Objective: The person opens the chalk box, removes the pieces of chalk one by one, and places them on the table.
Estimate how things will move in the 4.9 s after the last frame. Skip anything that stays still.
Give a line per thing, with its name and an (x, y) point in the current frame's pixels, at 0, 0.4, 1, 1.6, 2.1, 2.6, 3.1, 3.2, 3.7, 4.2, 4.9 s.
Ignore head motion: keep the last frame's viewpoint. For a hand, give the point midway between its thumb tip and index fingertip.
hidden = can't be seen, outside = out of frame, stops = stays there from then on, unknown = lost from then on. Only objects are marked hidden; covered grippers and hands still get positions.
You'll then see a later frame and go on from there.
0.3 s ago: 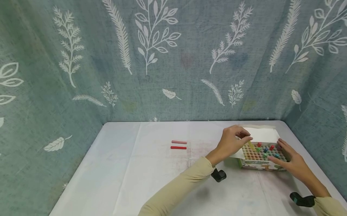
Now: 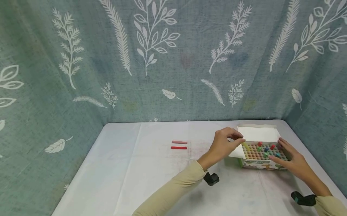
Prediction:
yellow chalk stick: (246, 146) (238, 146) (225, 145) (209, 146) (199, 146) (186, 147) (183, 149) (183, 149) (180, 153) stops
left hand: (237, 140) (226, 141) (211, 141) (194, 144) (184, 145) (174, 147) (170, 148) (169, 148) (167, 150) (166, 151) (169, 147)

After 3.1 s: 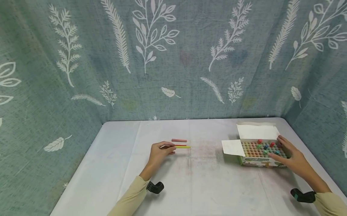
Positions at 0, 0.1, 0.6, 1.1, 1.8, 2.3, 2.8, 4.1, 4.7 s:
left hand: (169, 146) (168, 146) (167, 148) (166, 149) (168, 145) (180, 139) (192, 134) (231, 131) (247, 137)

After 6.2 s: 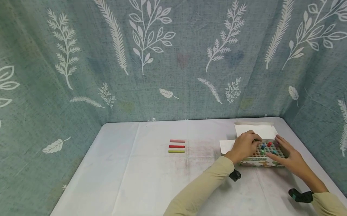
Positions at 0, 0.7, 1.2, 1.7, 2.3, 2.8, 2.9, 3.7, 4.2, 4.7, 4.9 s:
bright green chalk stick: hidden (255, 143) (258, 140) (250, 137) (243, 139) (235, 141) (233, 142) (205, 149) (196, 152) (185, 154) (182, 155)
left hand: (254, 142) (253, 136) (248, 133) (239, 134) (230, 137) (220, 139) (217, 140) (191, 148) (183, 150) (173, 153) (170, 153)

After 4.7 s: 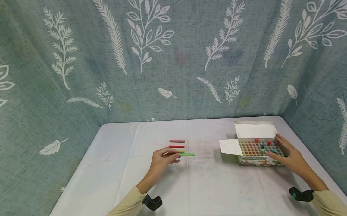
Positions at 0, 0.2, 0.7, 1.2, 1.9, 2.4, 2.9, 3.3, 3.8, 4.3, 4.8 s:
bright green chalk stick: (187, 154) (183, 155) (180, 156) stops
left hand: (173, 153) (170, 153) (166, 154) (166, 156) (171, 153) (183, 147) (199, 140) (211, 137) (225, 136) (240, 137) (252, 142)

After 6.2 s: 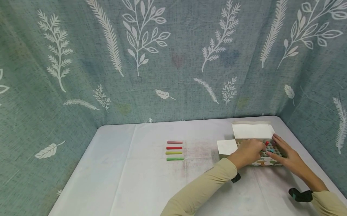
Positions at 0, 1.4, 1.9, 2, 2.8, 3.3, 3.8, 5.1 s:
mint green chalk stick: hidden (258, 147) (253, 145) (251, 145) (242, 145) (236, 145) (226, 149) (196, 159)
left hand: (255, 152) (255, 140) (247, 137) (245, 136) (231, 137) (222, 140) (212, 147) (181, 157)

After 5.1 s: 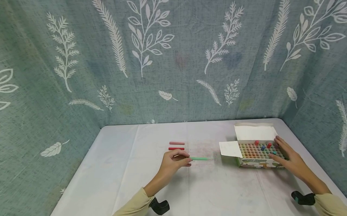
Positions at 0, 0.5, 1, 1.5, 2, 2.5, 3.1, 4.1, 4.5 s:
mint green chalk stick: (199, 159) (187, 160) (181, 164) (178, 166) (178, 167) (178, 166) (181, 166) (181, 166) hidden
left hand: (183, 158) (174, 160) (168, 163) (166, 164) (165, 166) (166, 166) (168, 163) (197, 147) (209, 142)

